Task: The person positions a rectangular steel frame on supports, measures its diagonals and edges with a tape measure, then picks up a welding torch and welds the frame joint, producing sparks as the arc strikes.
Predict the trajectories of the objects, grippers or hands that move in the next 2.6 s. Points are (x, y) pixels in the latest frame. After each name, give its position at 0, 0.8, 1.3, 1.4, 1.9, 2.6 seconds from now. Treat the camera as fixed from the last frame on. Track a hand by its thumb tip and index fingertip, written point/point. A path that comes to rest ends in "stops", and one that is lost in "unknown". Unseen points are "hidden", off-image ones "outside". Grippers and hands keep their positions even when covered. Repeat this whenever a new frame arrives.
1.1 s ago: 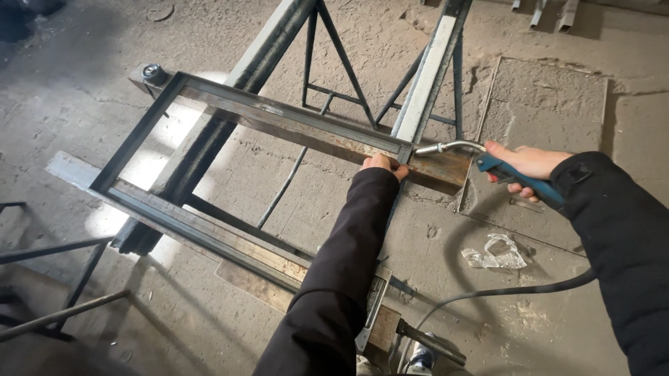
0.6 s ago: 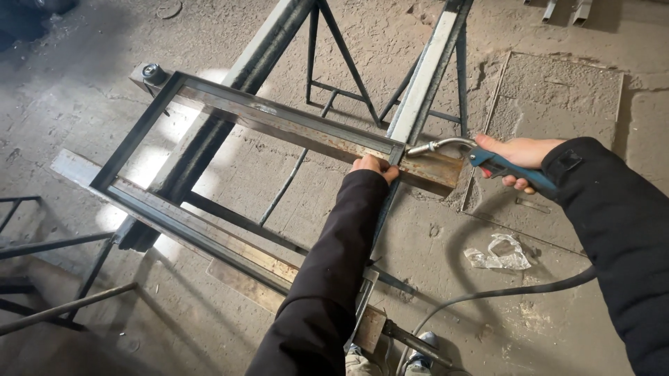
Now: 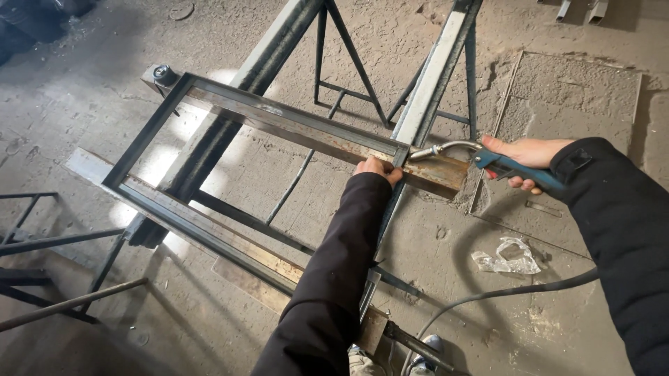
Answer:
right hand: (483, 139)/(498, 181) (480, 139)/(492, 180) (480, 141)/(492, 180) (481, 140)/(492, 179) (471, 146)/(469, 156) (482, 141)/(493, 180)

